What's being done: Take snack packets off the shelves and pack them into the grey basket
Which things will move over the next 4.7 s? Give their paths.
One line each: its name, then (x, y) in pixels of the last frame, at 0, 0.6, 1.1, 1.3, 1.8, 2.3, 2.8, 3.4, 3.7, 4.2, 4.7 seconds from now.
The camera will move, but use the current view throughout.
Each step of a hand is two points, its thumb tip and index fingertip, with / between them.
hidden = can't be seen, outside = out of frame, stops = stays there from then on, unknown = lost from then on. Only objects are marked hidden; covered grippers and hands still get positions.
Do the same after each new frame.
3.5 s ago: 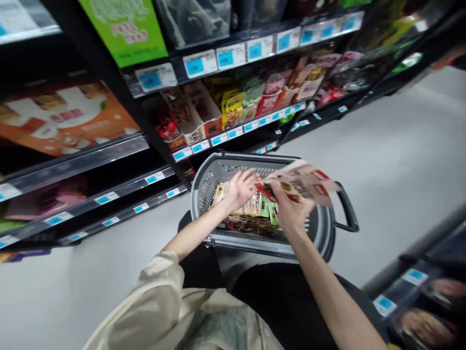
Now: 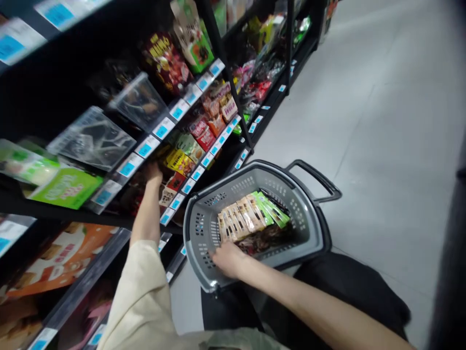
cream snack packets with orange food picture: hidden hidden hidden hidden hidden (239, 228) (222, 207) (227, 193) (227, 189) (227, 196) (226, 195)
left hand: (160, 169)/(157, 162) (221, 219)/(223, 218) (265, 248)/(266, 240) (269, 245)/(269, 236) (269, 239)/(275, 241) (235, 223)/(231, 224) (200, 201)/(212, 197) (215, 201)/(218, 201) (204, 199)/(206, 196) (214, 200)/(216, 201) (208, 200)/(209, 198)
right hand: (219, 266)/(215, 261) (225, 276)/(226, 277) (223, 289)/(225, 295) (226, 286)/(225, 292) (228, 280)/(228, 287) (229, 218)/(228, 203) (227, 221)/(231, 212) (233, 189)/(234, 192) (240, 182)/(242, 179) (229, 194)/(233, 193) (240, 182)/(242, 184)

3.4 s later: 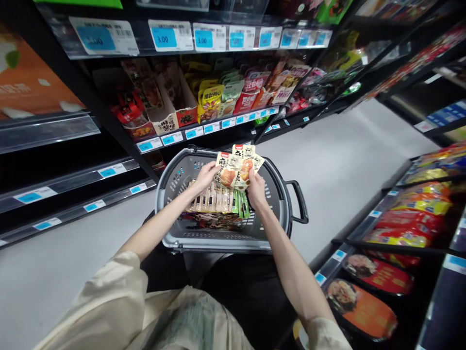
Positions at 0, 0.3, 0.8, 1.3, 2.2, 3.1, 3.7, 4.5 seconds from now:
cream snack packets with orange food picture: (238, 167) (241, 164) (237, 170) (237, 168) (230, 174) (228, 187) (228, 180) (155, 94)
left hand: (222, 167)/(223, 168) (212, 157)/(214, 155) (221, 164)/(219, 166) (218, 160)/(215, 158) (235, 180)/(227, 168) (230, 195)/(236, 183) (227, 188)/(239, 179) (148, 95)/(151, 78)
right hand: (251, 168)/(242, 170) (260, 167)/(256, 165) (245, 170)/(241, 170) (262, 167)/(255, 169) (225, 183)/(226, 183) (229, 189)/(229, 182) (228, 187)/(229, 170) (223, 191)/(219, 180)

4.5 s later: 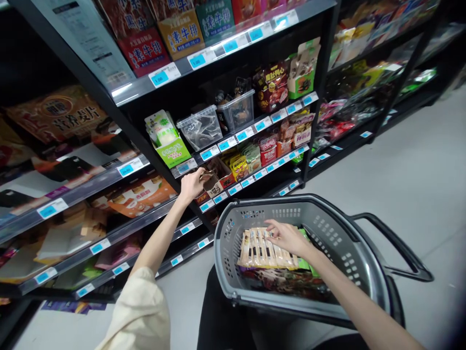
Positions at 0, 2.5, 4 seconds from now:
right hand: (271, 237)/(264, 225) (274, 243)/(269, 240) (290, 238)/(290, 235)

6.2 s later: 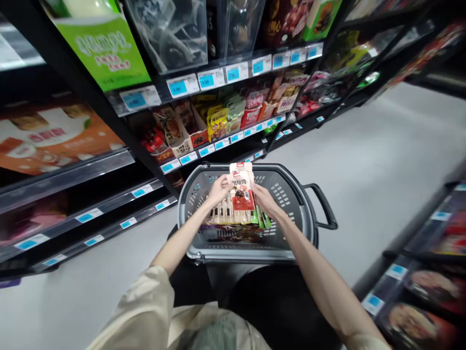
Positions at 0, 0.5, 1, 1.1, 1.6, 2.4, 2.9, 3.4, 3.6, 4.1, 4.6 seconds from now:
red-and-white snack packets: (242, 187) (238, 184) (247, 177) (243, 179) (255, 174) (217, 186) (234, 179) (233, 177) (244, 170) (232, 176) (228, 178)
left hand: (237, 185)/(235, 179) (235, 180)/(230, 177) (214, 169)/(212, 170) (221, 171)/(218, 173) (221, 172)/(218, 173) (217, 174)/(226, 181) (219, 170)/(229, 172) (227, 177)/(224, 170) (225, 175)/(218, 169) (225, 174)/(224, 172) (218, 172)/(224, 171)
right hand: (250, 185)/(245, 185) (243, 180)/(244, 182) (257, 175)/(260, 174) (250, 178)/(256, 178) (276, 169)/(274, 172) (220, 195)/(224, 194) (232, 186)/(235, 186) (238, 184)/(240, 182) (270, 169)/(272, 168) (242, 182)/(246, 184) (234, 185)/(241, 178)

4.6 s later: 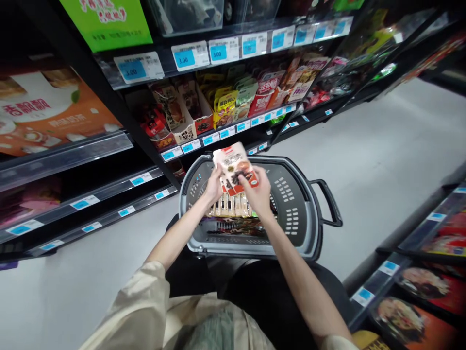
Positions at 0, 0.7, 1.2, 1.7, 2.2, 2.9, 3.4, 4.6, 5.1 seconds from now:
red-and-white snack packets: (234, 169) (222, 172) (226, 174) (242, 169) (248, 164) (250, 170) (203, 121) (195, 103) (200, 104)
left hand: (225, 162)/(230, 161) (233, 170)/(224, 168) (237, 174)/(231, 172) (240, 169)/(236, 161) (244, 179)/(251, 154) (249, 179)/(250, 164) (205, 132)/(213, 119) (203, 99)/(201, 97) (201, 103)/(209, 96)
right hand: (241, 177)/(248, 170) (259, 178)/(249, 180) (246, 174)/(235, 175) (247, 173)/(254, 169) (250, 171)/(261, 164) (253, 172)/(260, 164) (261, 164)/(269, 154) (262, 170)/(262, 161) (258, 173)/(256, 166)

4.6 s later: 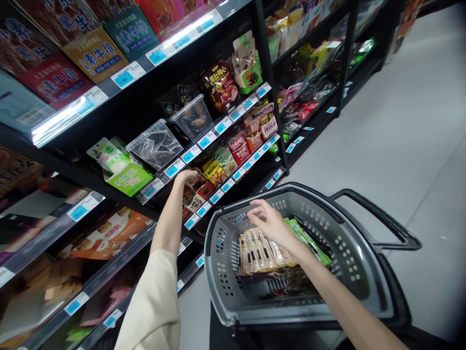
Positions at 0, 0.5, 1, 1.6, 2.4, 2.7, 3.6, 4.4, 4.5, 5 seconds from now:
left hand: (198, 177)/(197, 176) (197, 181)/(202, 173) (195, 182)/(201, 180) (197, 179)/(196, 171) (206, 188)/(204, 187) (204, 185)/(204, 182) (264, 274)/(264, 270) (245, 260)/(250, 257) (245, 260)/(249, 258) (242, 256)/(247, 256)
right hand: (250, 215)/(249, 206) (248, 218)/(246, 213) (248, 218)/(244, 213) (248, 222)/(244, 219) (251, 219)/(247, 215) (257, 210)/(255, 206) (276, 257)/(273, 261) (268, 306)/(267, 299) (265, 307)/(265, 302) (254, 280)/(253, 277)

